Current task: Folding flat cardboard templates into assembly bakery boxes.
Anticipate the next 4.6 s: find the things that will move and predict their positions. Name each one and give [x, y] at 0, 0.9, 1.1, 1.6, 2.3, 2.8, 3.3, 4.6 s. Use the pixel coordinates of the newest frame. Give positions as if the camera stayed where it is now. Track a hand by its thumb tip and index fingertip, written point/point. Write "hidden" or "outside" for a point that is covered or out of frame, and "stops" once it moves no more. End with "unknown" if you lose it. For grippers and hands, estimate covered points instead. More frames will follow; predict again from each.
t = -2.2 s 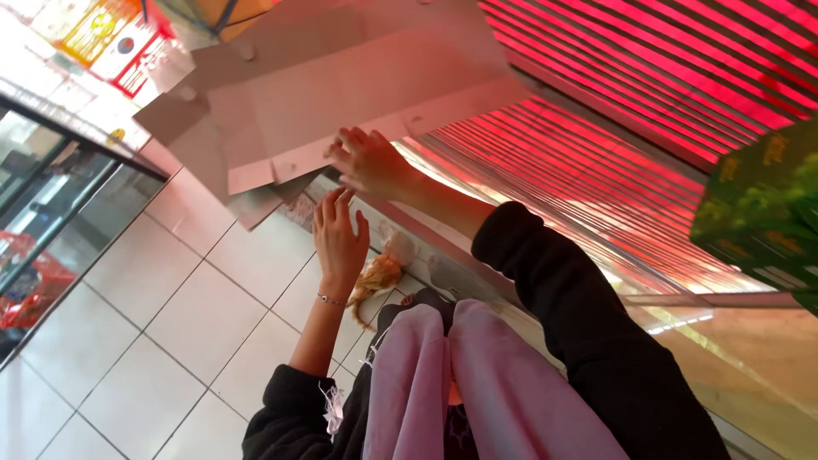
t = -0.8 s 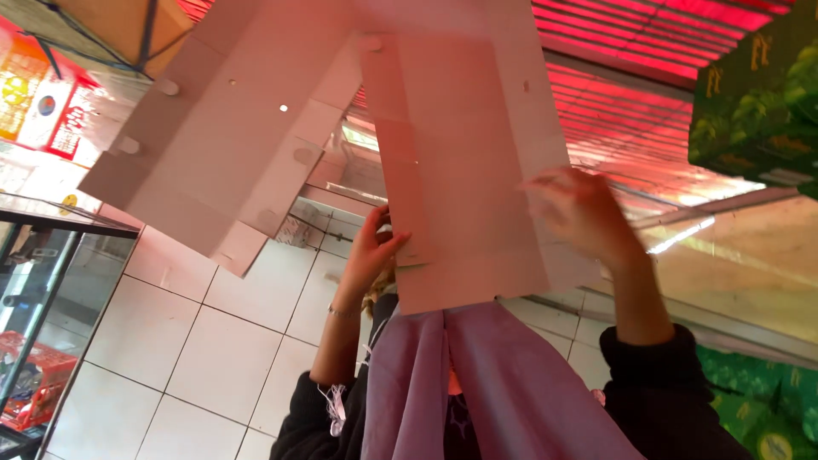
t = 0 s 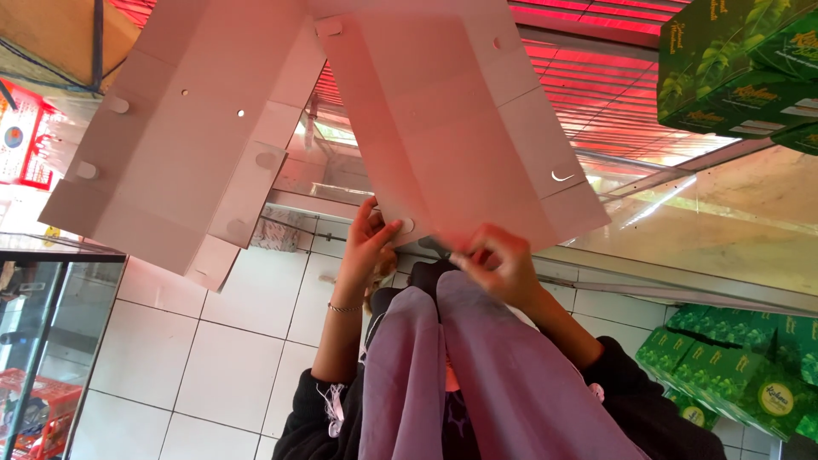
green and white cardboard bakery box template: [441, 109] [433, 96] [435, 92] [431, 88] [393, 89] [383, 96] [372, 94] [381, 100]
left hand: [397, 221]/[389, 196] [435, 226]/[416, 200] [433, 225]/[415, 196] [439, 238]/[412, 203] [355, 203]/[335, 173] [450, 235]/[439, 236] [400, 206]/[390, 207] [434, 248]/[420, 195]
right hand: [454, 261]/[463, 260] [448, 233]/[447, 222] [446, 232]/[445, 216] [436, 233]/[437, 221] [473, 196]/[469, 181] [471, 205]/[472, 208] [427, 216]/[428, 220] [433, 218]/[450, 214]

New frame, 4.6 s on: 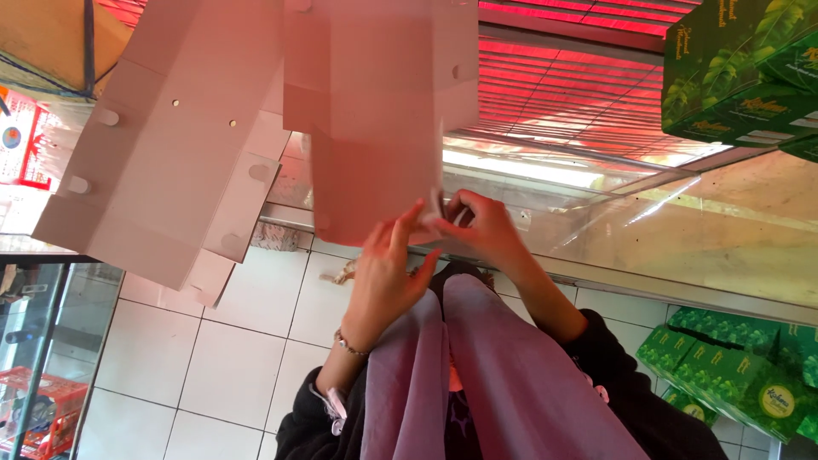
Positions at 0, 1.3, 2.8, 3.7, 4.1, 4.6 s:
green and white cardboard bakery box template: [380, 102] [432, 129] [463, 113] [453, 128] [492, 117] [504, 148]
left hand: [435, 252]/[420, 200] [345, 167]/[371, 125] [404, 151]/[401, 114] [377, 154]/[361, 142] [387, 142]/[376, 135] [404, 143]/[388, 136]
right hand: [433, 221]/[450, 216] [388, 86]/[390, 92] [396, 74]/[409, 61] [423, 81]/[422, 78] [424, 148]/[418, 125] [455, 141]/[453, 106]

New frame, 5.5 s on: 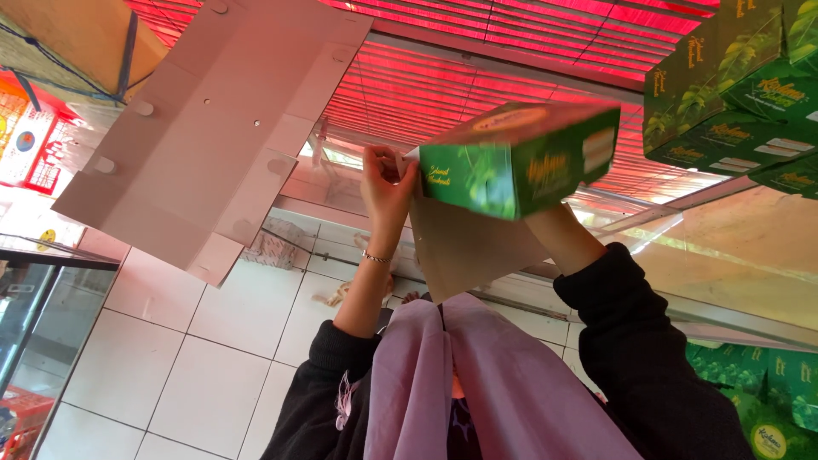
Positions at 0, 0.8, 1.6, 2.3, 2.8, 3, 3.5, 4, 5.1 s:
green and white cardboard bakery box template: [505, 179] [502, 183] [501, 189] [500, 188] [506, 197] [507, 198] [507, 184] [476, 153] [472, 148]
left hand: [414, 162]/[394, 154] [406, 161]/[391, 155] [412, 172]/[399, 163] [410, 176]/[396, 160] [409, 170]/[396, 156] [411, 171]/[397, 158] [427, 194]/[400, 155] [391, 172]/[390, 155] [414, 184]/[385, 159]
right hand: [462, 169]/[462, 134] [499, 194]/[498, 173] [511, 218]/[508, 203] [504, 227]/[502, 217] [488, 231]/[488, 225] [486, 229]/[486, 225] [415, 165]/[418, 165] [414, 161]/[417, 163] [405, 181]/[408, 180]

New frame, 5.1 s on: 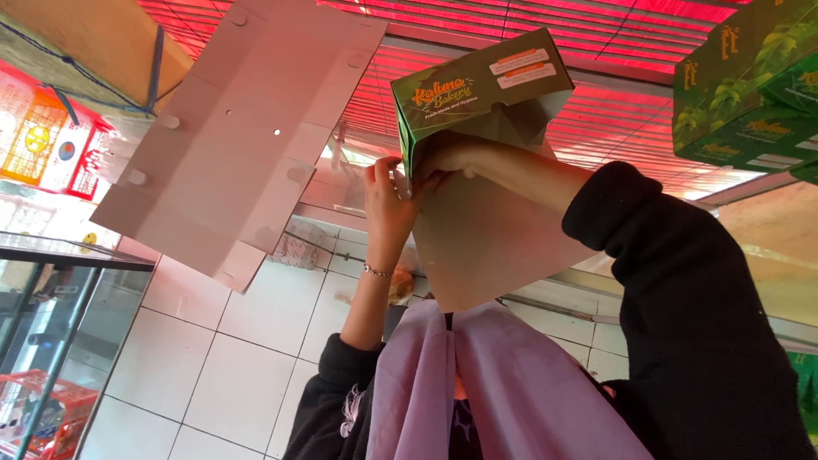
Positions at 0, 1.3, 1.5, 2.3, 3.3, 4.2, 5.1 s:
green and white cardboard bakery box template: [483, 147] [455, 141] [446, 135] [428, 133] [408, 144] [404, 156] [407, 140]
left hand: [425, 185]/[396, 160] [390, 149]/[371, 158] [436, 164]/[427, 174] [449, 120]/[442, 112] [466, 137]/[461, 136] [471, 139]/[465, 137] [460, 146]/[464, 134]
right hand: [417, 182]/[419, 180] [515, 146]/[538, 125] [501, 137]/[517, 120] [516, 112]/[520, 117] [482, 124]/[490, 125] [469, 125]/[486, 123] [484, 125]/[489, 125]

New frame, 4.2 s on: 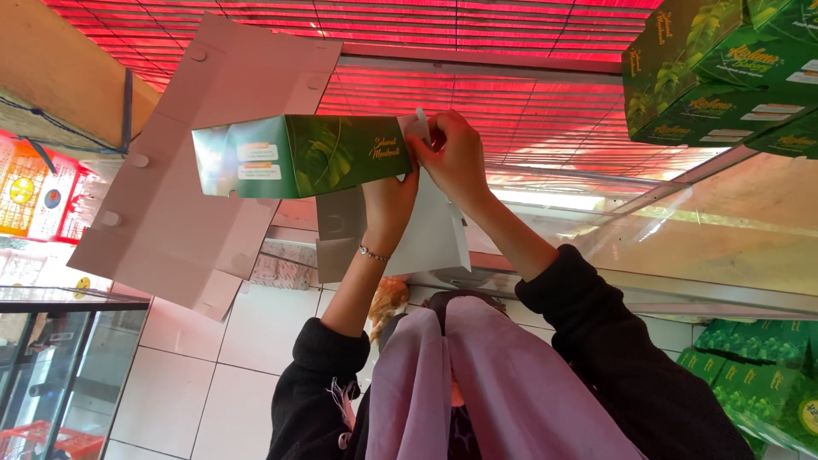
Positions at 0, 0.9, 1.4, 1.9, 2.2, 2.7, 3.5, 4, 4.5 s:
green and white cardboard bakery box template: [351, 176] [357, 159] [355, 156] [371, 148] [390, 151] [392, 155] [396, 138] [403, 134] [400, 148]
left hand: [414, 152]/[408, 150] [411, 157]/[414, 145] [404, 142]/[402, 126] [418, 146]/[420, 134] [385, 185]/[379, 180] [349, 219]/[344, 212] [357, 221]/[348, 211] [377, 233]/[362, 223] [378, 237]/[359, 226]
right hand: [411, 139]/[427, 135] [429, 136]/[434, 135] [414, 167]/[434, 133] [429, 139]/[440, 136] [446, 142]/[448, 132] [454, 121]/[457, 121] [410, 268]/[419, 258] [409, 229]/[418, 222] [403, 244]/[394, 223]

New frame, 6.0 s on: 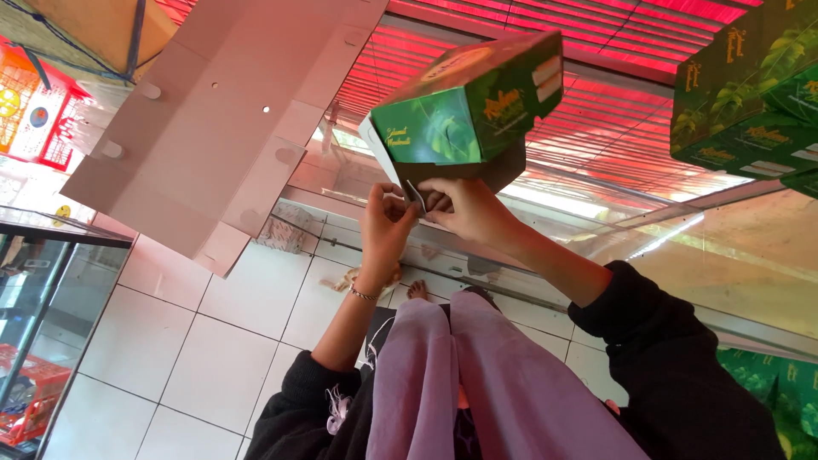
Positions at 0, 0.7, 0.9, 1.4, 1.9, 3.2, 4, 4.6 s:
green and white cardboard bakery box template: [460, 121] [469, 123] [460, 110] [460, 124] [429, 119] [389, 122] [414, 118] [418, 119]
left hand: [417, 205]/[401, 194] [410, 198]/[392, 174] [406, 191]/[397, 172] [449, 202]/[426, 178] [469, 195]/[466, 190] [448, 198]/[449, 168] [461, 201]/[473, 162] [481, 190]/[485, 179]
right hand: [427, 217]/[420, 189] [413, 192]/[410, 186] [410, 189]/[405, 179] [508, 188]/[515, 181] [484, 177]/[488, 156] [455, 192]/[478, 180] [477, 191]/[503, 158] [489, 201]/[506, 164]

